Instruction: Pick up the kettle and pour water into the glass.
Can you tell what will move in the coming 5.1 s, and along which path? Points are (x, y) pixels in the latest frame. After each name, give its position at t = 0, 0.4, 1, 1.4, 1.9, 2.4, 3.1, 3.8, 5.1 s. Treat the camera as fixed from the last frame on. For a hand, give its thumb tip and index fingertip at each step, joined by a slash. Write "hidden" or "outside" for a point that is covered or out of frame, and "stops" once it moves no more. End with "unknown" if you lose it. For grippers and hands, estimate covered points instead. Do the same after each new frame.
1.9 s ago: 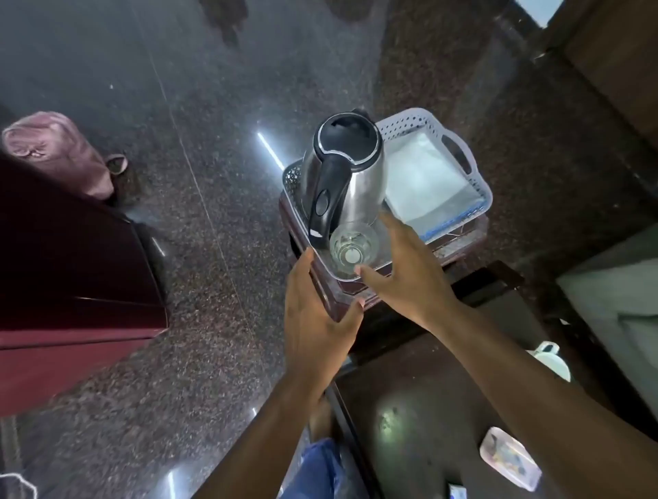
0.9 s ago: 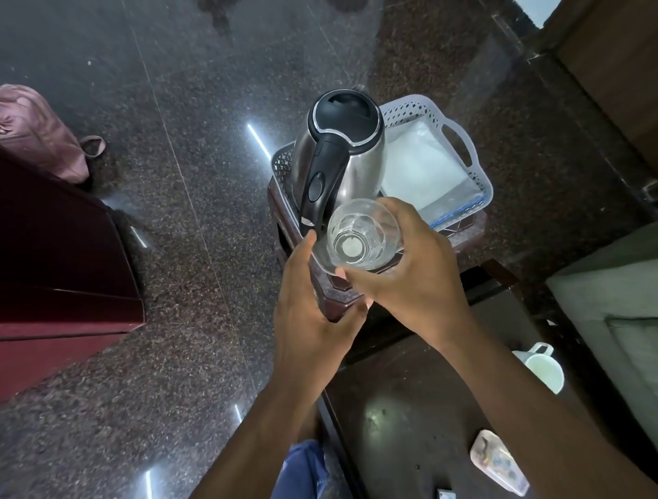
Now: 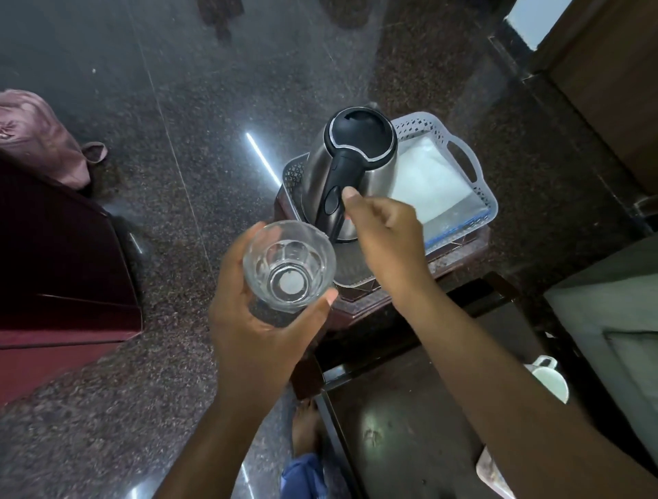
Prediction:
clear drinking glass: (289, 268) (260, 257) (267, 210) (293, 163) (532, 266) outside outside outside outside
steel electric kettle: (351, 170) (350, 166) (358, 160) (428, 115) outside outside outside outside outside
left hand: (329, 295)/(270, 236) (299, 283)/(235, 221) (307, 234)/(242, 172) (337, 201)/(268, 109) (573, 328)/(508, 194) outside outside outside outside
right hand: (347, 193)/(342, 228) (336, 169)/(306, 213) (359, 159)/(326, 215) (473, 119)/(418, 217) outside unknown

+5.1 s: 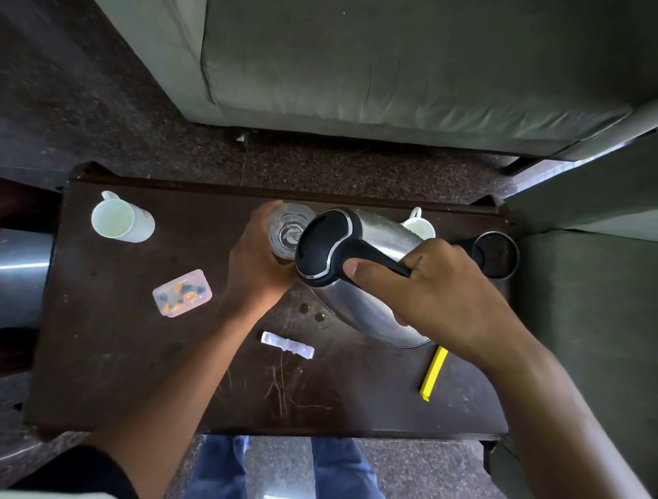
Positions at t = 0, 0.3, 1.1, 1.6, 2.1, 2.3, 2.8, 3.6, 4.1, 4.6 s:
clear drinking glass: (289, 231) (291, 232) (296, 241) (298, 245) (299, 249) (299, 251) (300, 256) (299, 260) (293, 255) (186, 228)
steel electric kettle: (362, 273) (368, 275) (374, 282) (374, 285) (377, 288) (378, 290) (379, 292) (375, 294) (369, 289) (305, 259)
left hand: (310, 253)/(281, 204) (312, 250)/(282, 206) (316, 259)/(285, 214) (320, 263)/(289, 215) (322, 268)/(291, 218) (323, 268)/(293, 218) (325, 269)/(296, 220) (324, 271)/(294, 224) (321, 266)/(288, 218) (259, 241)/(211, 185)
right hand: (351, 264)/(414, 301) (354, 264)/(419, 301) (353, 267)/(421, 309) (355, 269)/(420, 316) (355, 272)/(416, 314) (357, 273)/(418, 316) (354, 275)/(419, 318) (349, 276)/(410, 316) (354, 274)/(419, 313) (321, 275)/(407, 308)

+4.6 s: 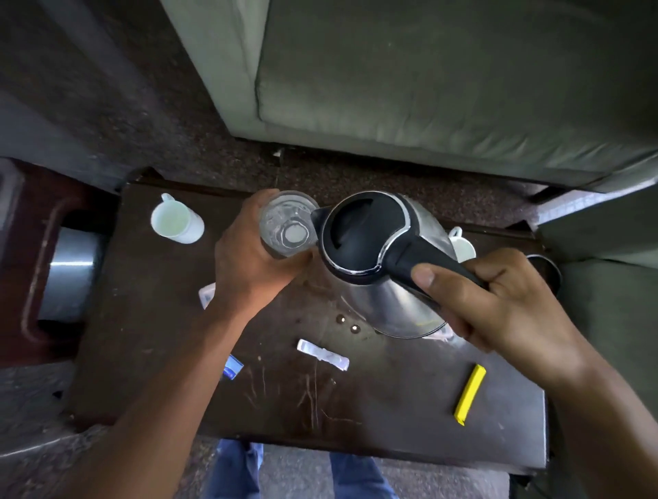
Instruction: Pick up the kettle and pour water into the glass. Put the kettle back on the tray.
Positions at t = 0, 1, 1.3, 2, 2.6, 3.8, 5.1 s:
clear drinking glass: (289, 224) (307, 255) (320, 258) stops
steel electric kettle: (387, 261) (408, 198) (427, 186) (421, 178) (223, 150) outside outside
left hand: (321, 246)/(279, 191) (323, 277)/(294, 234) (338, 278)/(311, 235) (345, 279)/(313, 229) (160, 257)/(121, 208) outside outside
right hand: (415, 274)/(482, 316) (448, 227)/(444, 307) (471, 220)/(462, 295) (465, 207)/(453, 285) (141, 159)/(233, 262) outside outside

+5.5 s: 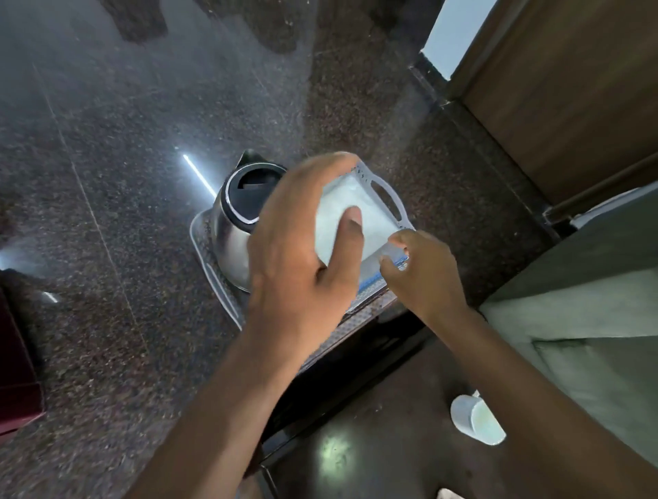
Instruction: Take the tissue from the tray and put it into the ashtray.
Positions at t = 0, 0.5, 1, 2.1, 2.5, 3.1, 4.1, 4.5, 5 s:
clear zip bag with blue seal: (368, 224) (368, 224) (351, 227) (540, 331) outside outside outside outside outside
white tissue: (362, 214) (362, 214) (362, 214) (509, 305) outside outside outside outside outside
left hand: (340, 210)/(337, 170) (364, 279)/(347, 256) (357, 282)/(342, 266) (444, 281)/(436, 261) outside/(586, 441) outside outside outside outside
right hand: (382, 254)/(390, 236) (406, 248)/(404, 236) (386, 237)/(391, 228) (593, 280)/(576, 267) outside outside outside outside outside

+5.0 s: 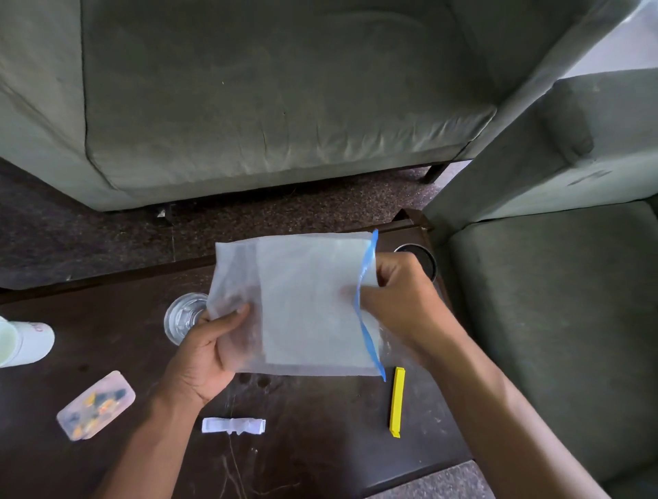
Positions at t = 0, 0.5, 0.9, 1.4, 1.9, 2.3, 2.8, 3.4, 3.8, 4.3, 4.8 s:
clear zip bag with blue seal: (296, 305) (293, 295) (295, 278) (295, 282) (302, 290) (305, 298) (288, 288) (144, 309) outside outside outside
white tissue: (319, 302) (431, 285) (448, 267) (427, 270) (406, 264) (402, 267) (435, 262) stops
left hand: (248, 310)/(256, 285) (248, 312)/(253, 274) (256, 302)/(259, 261) (260, 308)/(262, 269) (265, 315)/(268, 279) (265, 319)/(266, 281) (232, 313)/(235, 276) (0, 332)/(40, 308) outside outside outside
right hand: (353, 296)/(351, 291) (460, 289)/(454, 274) (492, 281)/(480, 260) (472, 270)/(445, 253) (437, 266)/(422, 251) (430, 272)/(419, 258) (349, 230)/(348, 222) (136, 314)/(139, 299) outside outside outside

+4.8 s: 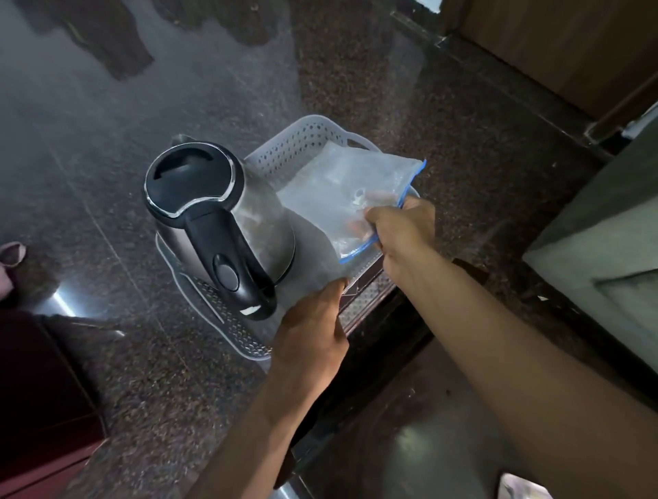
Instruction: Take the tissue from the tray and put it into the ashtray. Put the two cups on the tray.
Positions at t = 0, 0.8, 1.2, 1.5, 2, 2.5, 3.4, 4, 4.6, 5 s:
clear zip bag with blue seal: (347, 196) (324, 203) (330, 205) stops
white mug: outside outside outside outside outside outside outside outside (544, 378) (452, 323)
left hand: (324, 307)/(341, 268) (328, 308)/(345, 263) (337, 302)/(344, 267) (400, 345)/(413, 302) outside outside outside outside (583, 417)/(549, 342) (483, 357)/(445, 290)
right hand: (360, 214)/(366, 200) (340, 230)/(343, 213) (332, 236)/(345, 245) (450, 295)/(452, 264) outside outside outside outside (513, 413)/(558, 365) (511, 389)/(546, 361)

